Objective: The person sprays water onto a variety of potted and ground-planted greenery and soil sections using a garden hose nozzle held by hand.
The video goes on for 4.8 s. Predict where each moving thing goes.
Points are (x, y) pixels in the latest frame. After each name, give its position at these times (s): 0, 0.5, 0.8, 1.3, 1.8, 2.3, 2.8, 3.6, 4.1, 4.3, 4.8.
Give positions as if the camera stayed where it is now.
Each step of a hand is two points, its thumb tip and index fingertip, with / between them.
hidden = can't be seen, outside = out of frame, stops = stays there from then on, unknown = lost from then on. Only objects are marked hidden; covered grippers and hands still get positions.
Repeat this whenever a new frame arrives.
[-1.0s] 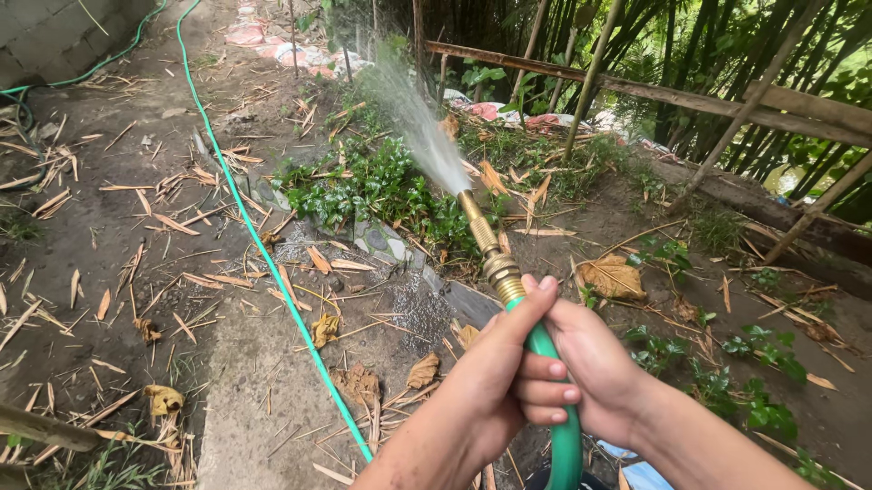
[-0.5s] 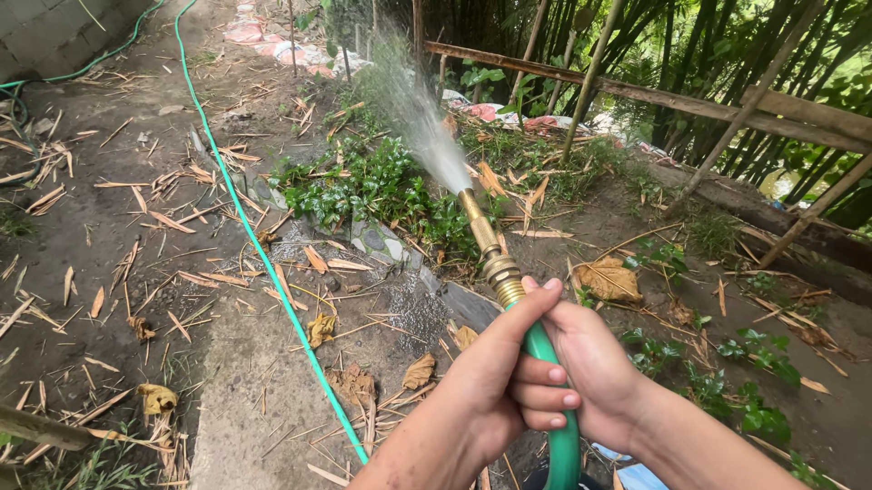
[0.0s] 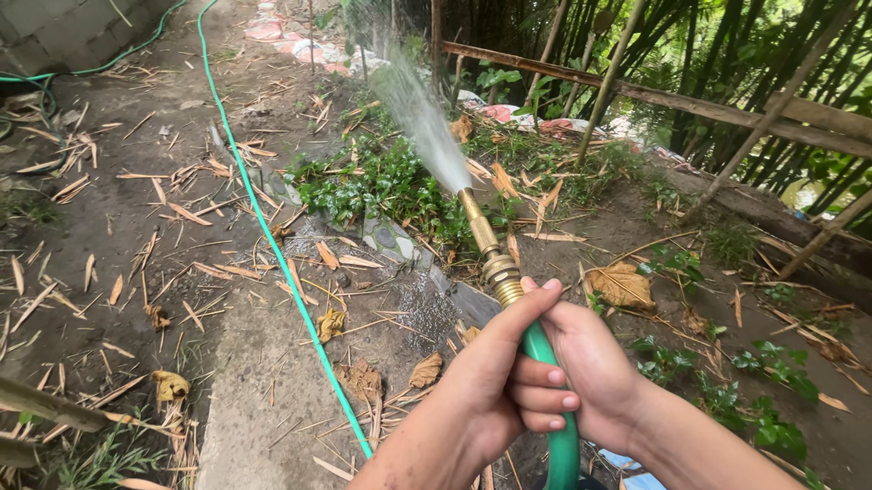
green garden hose with brass nozzle: (500, 272) (482, 271) (480, 267) (480, 261) (473, 256) (470, 249) (460, 245) (424, 219) (416, 247) (417, 253) (416, 264)
left hand: (542, 283)/(547, 353) (523, 282)/(528, 350) (521, 278)/(525, 348) (522, 271)/(523, 341) (513, 265)/(516, 332) (509, 258)/(519, 321) (492, 245)/(502, 286) (436, 218)/(466, 255) (428, 248)/(444, 293) (429, 255)/(446, 299) (430, 268)/(450, 311)
right hand: (534, 281)/(551, 358) (517, 280)/(520, 350) (514, 277)/(516, 347) (513, 271)/(517, 342) (507, 263)/(502, 331) (504, 254)/(520, 331) (488, 249)/(462, 305) (441, 221)/(430, 267) (435, 255)/(424, 307) (437, 263)/(425, 312) (439, 276)/(427, 331)

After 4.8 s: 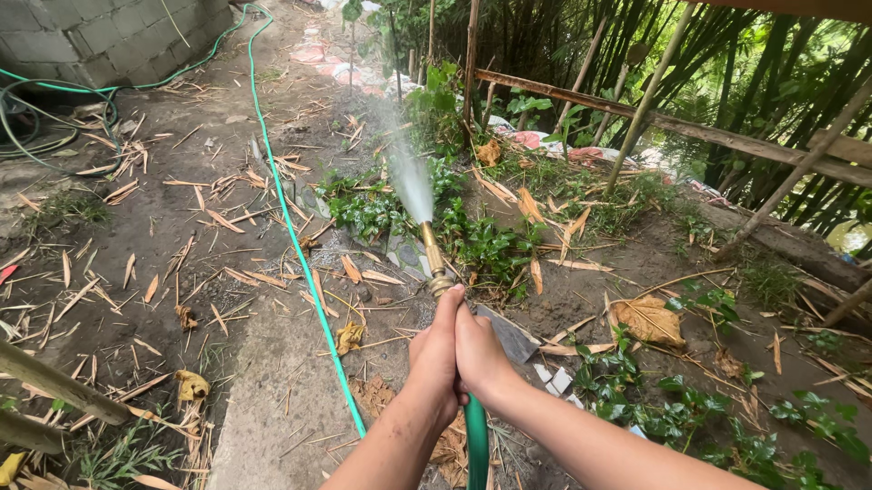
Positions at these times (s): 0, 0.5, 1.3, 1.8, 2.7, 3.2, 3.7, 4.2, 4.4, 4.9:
green garden hose with brass nozzle: (441, 283) (443, 286) (431, 291) (430, 292) (437, 292) (444, 293) (457, 297) (514, 304) (539, 311) (625, 319)
left hand: (455, 288)/(472, 333) (458, 290)/(473, 336) (442, 291)/(464, 342) (442, 293)/(462, 347) (451, 294)/(468, 346) (459, 294)/(475, 344) (472, 297)/(492, 342) (526, 306)/(536, 347) (545, 312)/(545, 359) (626, 324)/(623, 364)
right hand: (463, 296)/(447, 351) (464, 298)/(450, 351) (452, 300)/(439, 356) (452, 302)/(436, 360) (459, 305)/(440, 358) (465, 305)/(445, 356) (477, 307)/(455, 359) (530, 320)/(508, 352) (554, 321)/(538, 363) (639, 328)/(627, 369)

